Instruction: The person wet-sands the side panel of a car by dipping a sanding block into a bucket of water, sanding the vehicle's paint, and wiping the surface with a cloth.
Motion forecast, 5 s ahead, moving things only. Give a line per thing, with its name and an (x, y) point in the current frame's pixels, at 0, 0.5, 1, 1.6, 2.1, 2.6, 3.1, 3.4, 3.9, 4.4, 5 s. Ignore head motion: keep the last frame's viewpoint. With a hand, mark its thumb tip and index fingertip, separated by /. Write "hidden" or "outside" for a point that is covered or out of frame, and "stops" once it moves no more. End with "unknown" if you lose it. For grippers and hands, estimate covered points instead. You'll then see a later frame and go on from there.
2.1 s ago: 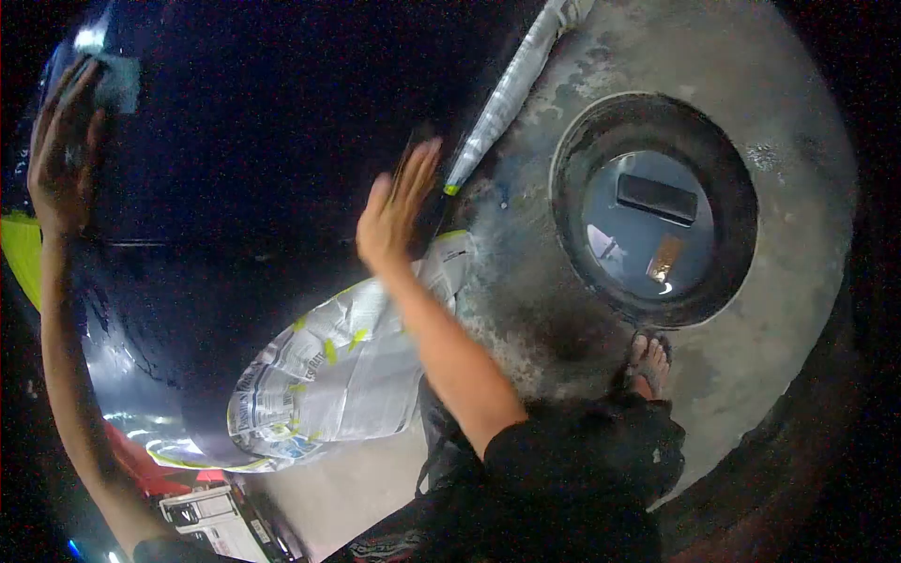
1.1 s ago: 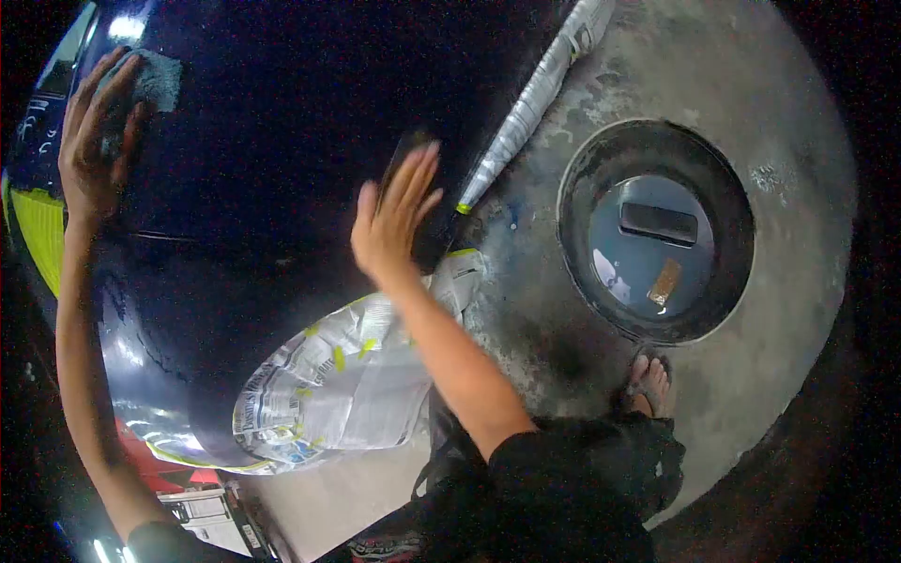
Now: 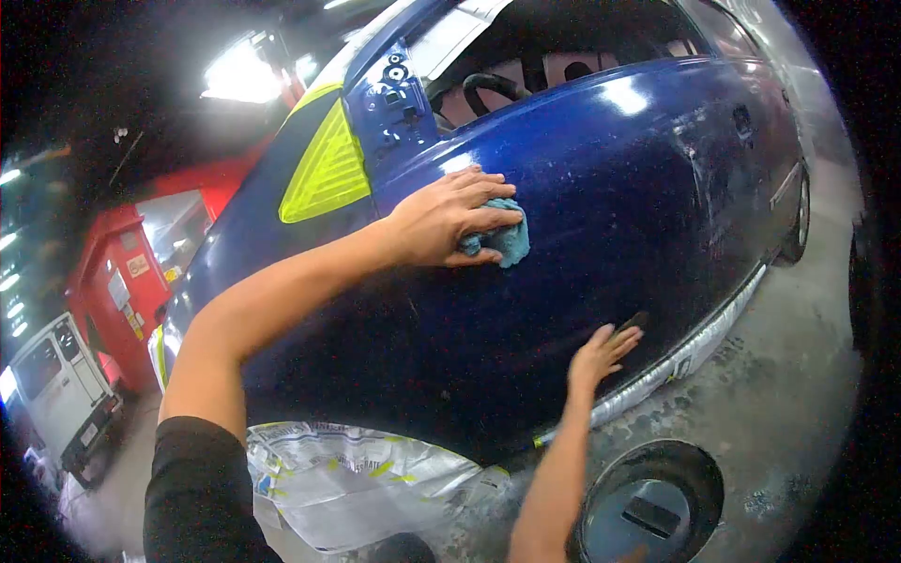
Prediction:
sandpaper-wrapped sanding block: (628, 328) (605, 340) (570, 347) (517, 390) (531, 376) (537, 359) (577, 340) (521, 377) (521, 397) (542, 394) (626, 371)
light blue cloth: (503, 234) (502, 233) (501, 232) (506, 231) (507, 232) (505, 242) (505, 244) (508, 253) (504, 249) (505, 244) (501, 240)
left hand: (495, 258)/(521, 219) (493, 254)/(519, 220) (493, 250)/(518, 218) (493, 249)/(521, 216) (490, 246)/(520, 216) (490, 234)/(523, 217) (489, 231)/(522, 217) (499, 234)/(527, 216) (487, 229)/(521, 216) stops
right hand: (596, 331)/(628, 331) (575, 346)/(610, 342) (536, 359)/(578, 349) (508, 387)/(544, 371) (519, 377)/(559, 361) (515, 369)/(560, 351) (541, 358)/(584, 342) (498, 383)/(543, 370) (503, 396)/(544, 383) (527, 397)/(562, 385) (609, 372)/(626, 369)

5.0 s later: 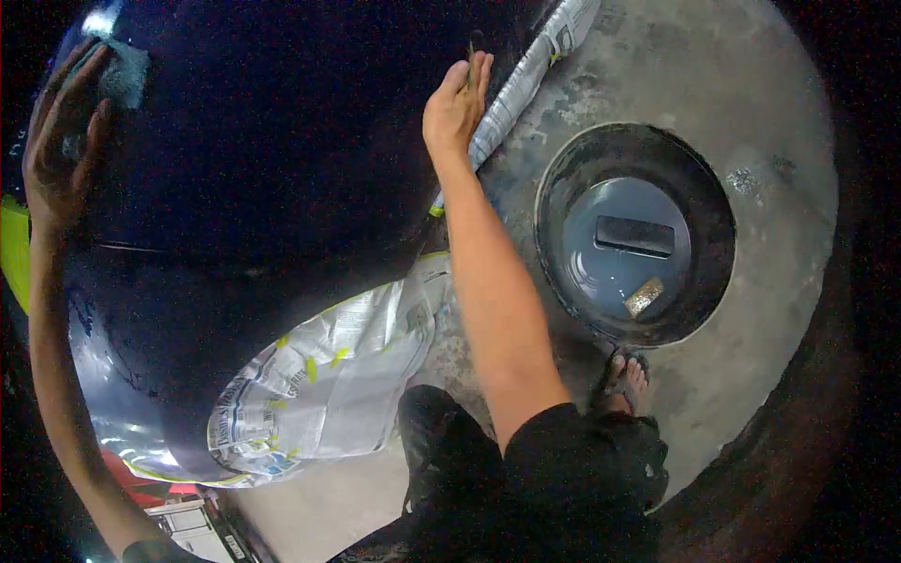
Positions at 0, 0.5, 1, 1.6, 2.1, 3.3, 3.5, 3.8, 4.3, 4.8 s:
sandpaper-wrapped sanding block: (473, 65) (477, 70) (463, 73) (297, 219) (316, 254) (455, 107) (412, 175) (415, 103) (344, 139) (295, 209)
right hand: (445, 78)/(473, 64) (452, 81)/(474, 72) (420, 87)/(460, 64) (300, 234)/(316, 173) (315, 270)/(323, 222) (428, 121)/(458, 103) (391, 180)/(428, 146) (367, 146)/(414, 101) (321, 198)/(351, 136) (300, 237)/(311, 181)

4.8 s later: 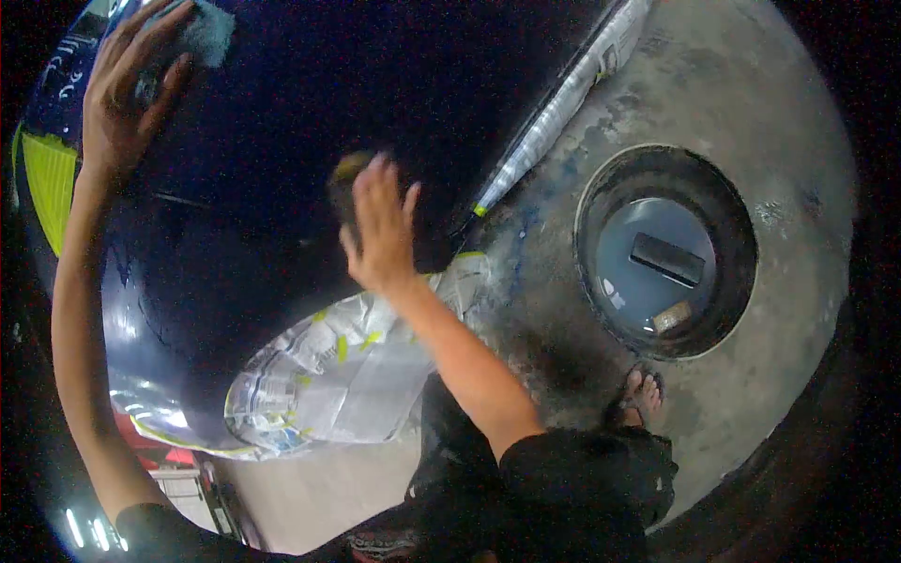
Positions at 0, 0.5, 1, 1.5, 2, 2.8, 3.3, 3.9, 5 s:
sandpaper-wrapped sanding block: (353, 190) (464, 118) (418, 198) (386, 181) (427, 104) (384, 210) (428, 158) (530, 85) (531, 120)
light blue cloth: (201, 39) (173, 63) (146, 90) (148, 90) (200, 54) (197, 40) stops
left hand: (172, 48)/outside (186, 52)/(184, 11) (189, 50)/(184, 7) (193, 59)/(187, 10) (185, 53)/(191, 8) (175, 49)/(189, 1) (175, 50)/(190, 4) (168, 53)/(185, 9) (166, 53)/(183, 8)
right hand: (354, 217)/(372, 165) (441, 150)/(469, 114) (374, 237)/(400, 184) (375, 206)/(395, 153) (402, 153)/(428, 102) (375, 225)/(404, 177) (409, 183)/(442, 140) (496, 99)/(521, 88) (510, 121)/(535, 107)

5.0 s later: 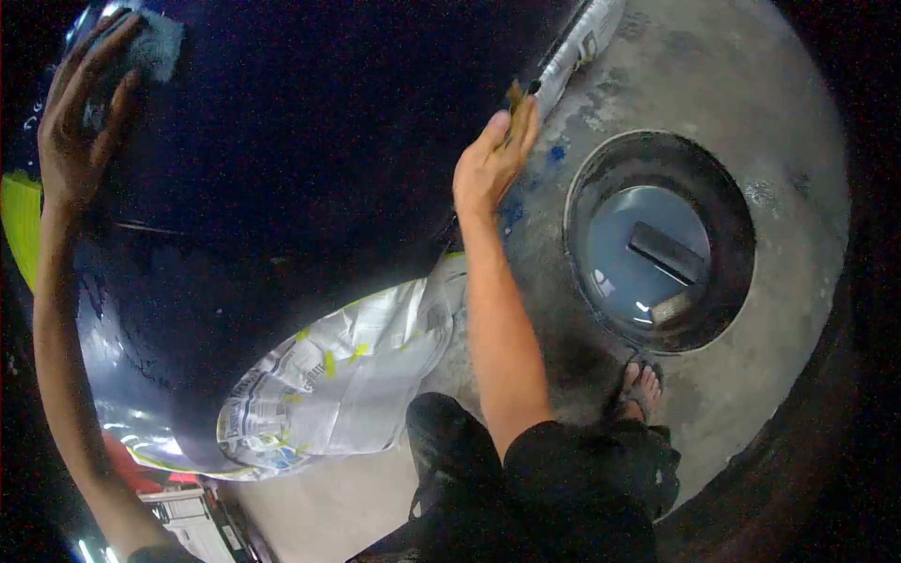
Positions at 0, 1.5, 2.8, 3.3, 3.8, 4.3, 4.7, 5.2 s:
sandpaper-wrapped sanding block: (512, 111) (498, 44) (389, 254) (333, 236) (457, 59) (478, 48) (494, 59) (510, 64)
light blue cloth: (149, 52) (149, 52) (92, 123) (111, 98) (132, 74) (153, 53) stops
left hand: (117, 70)/(132, 20) (123, 69)/(135, 15) (135, 69)/(129, 20) (130, 73)/(130, 29) (139, 75)/(130, 32) (121, 72)/(131, 21) stops
right hand: (491, 114)/(516, 98) (457, 65)/(490, 40) (365, 287)/(372, 238) (325, 275)/(319, 220) (416, 92)/(447, 52) (438, 71)/(474, 43) (460, 86)/(489, 59) (478, 80)/(506, 66)

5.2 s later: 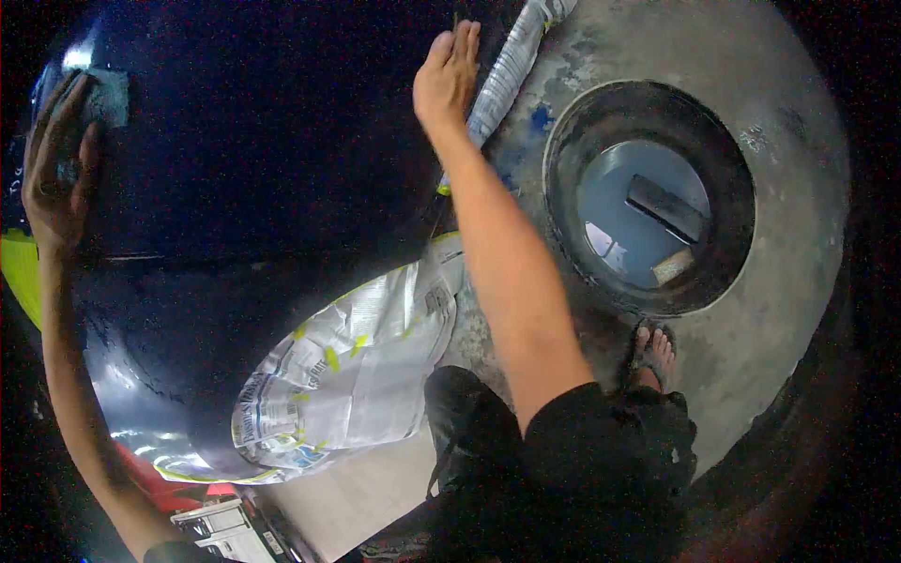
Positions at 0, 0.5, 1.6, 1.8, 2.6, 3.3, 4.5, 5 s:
sandpaper-wrapped sanding block: (459, 34) (470, 37) (295, 169) (308, 147) (326, 216) (461, 41) (260, 241) (447, 184)
light blue cloth: (103, 104) (103, 104) (66, 172) (66, 174) (102, 104) (101, 104) hidden hidden
right hand: (427, 56)/(458, 37) (448, 46)/(469, 33) (294, 219)/(305, 151) (328, 175)/(312, 124) (327, 225)/(341, 167) (437, 51)/(464, 41) (285, 276)/(250, 227) unknown

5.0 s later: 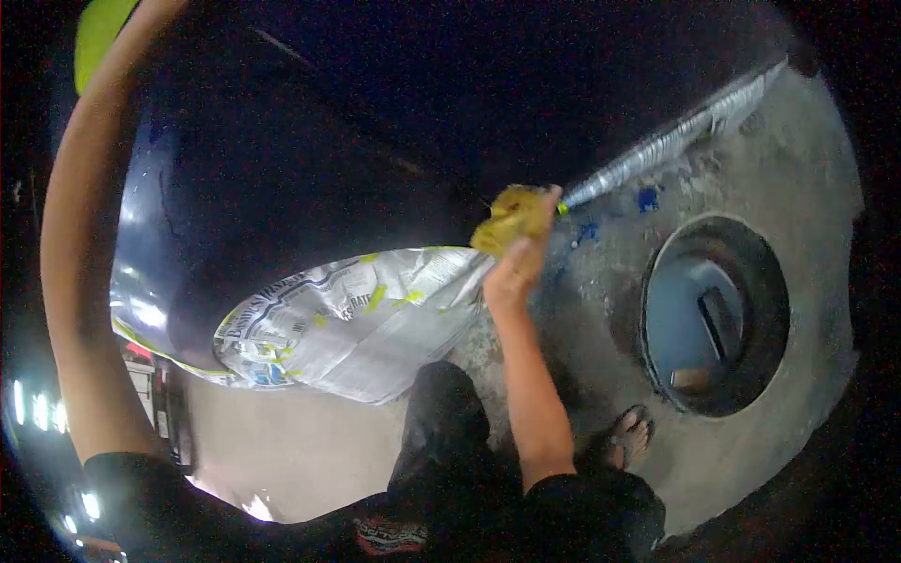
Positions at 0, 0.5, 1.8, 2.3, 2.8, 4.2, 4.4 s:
sandpaper-wrapped sanding block: (614, 217) (707, 274) (442, 47) (396, 79) (391, 75) hidden (374, 15)

